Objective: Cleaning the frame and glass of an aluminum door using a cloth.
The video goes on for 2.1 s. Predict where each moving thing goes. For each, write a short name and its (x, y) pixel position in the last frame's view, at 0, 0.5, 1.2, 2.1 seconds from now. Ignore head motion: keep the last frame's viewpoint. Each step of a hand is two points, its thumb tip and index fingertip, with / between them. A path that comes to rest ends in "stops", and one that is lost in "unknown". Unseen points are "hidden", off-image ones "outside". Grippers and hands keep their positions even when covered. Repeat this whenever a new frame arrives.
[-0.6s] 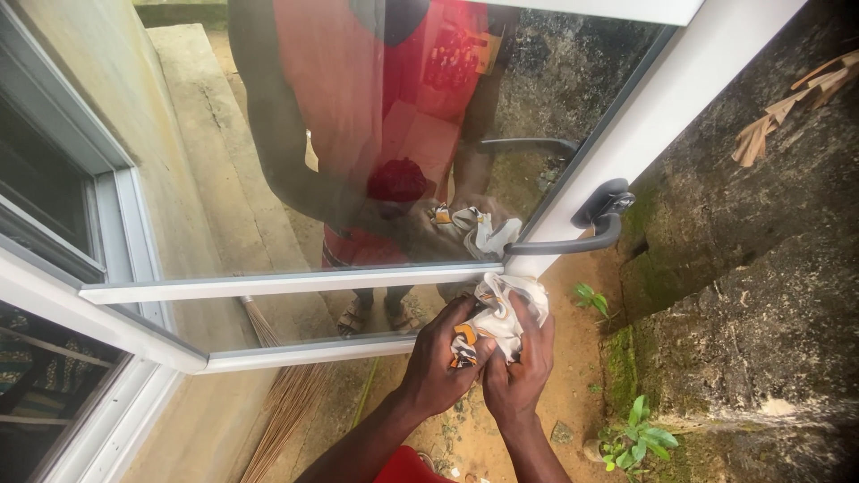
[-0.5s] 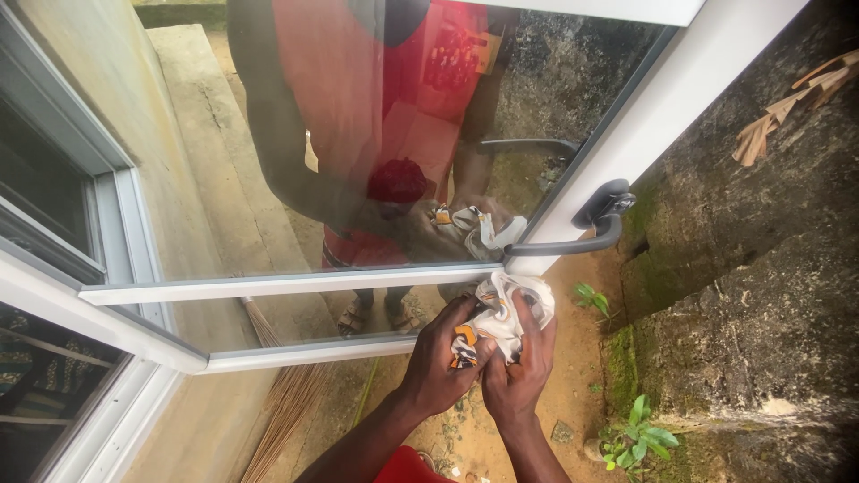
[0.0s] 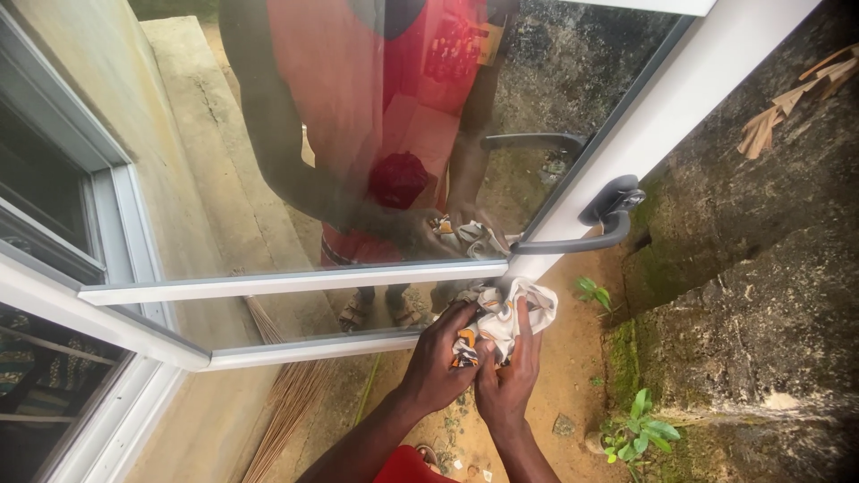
white cloth with orange and black pattern: (502, 322) (493, 329) (470, 342) (457, 349)
left hand: (489, 346)/(481, 302) (482, 348)/(474, 314) (472, 357)/(461, 329) (470, 365)/(458, 334)
right hand: (488, 334)/(522, 299) (475, 341)/(507, 309) (465, 352)/(480, 325) (468, 351)/(457, 344)

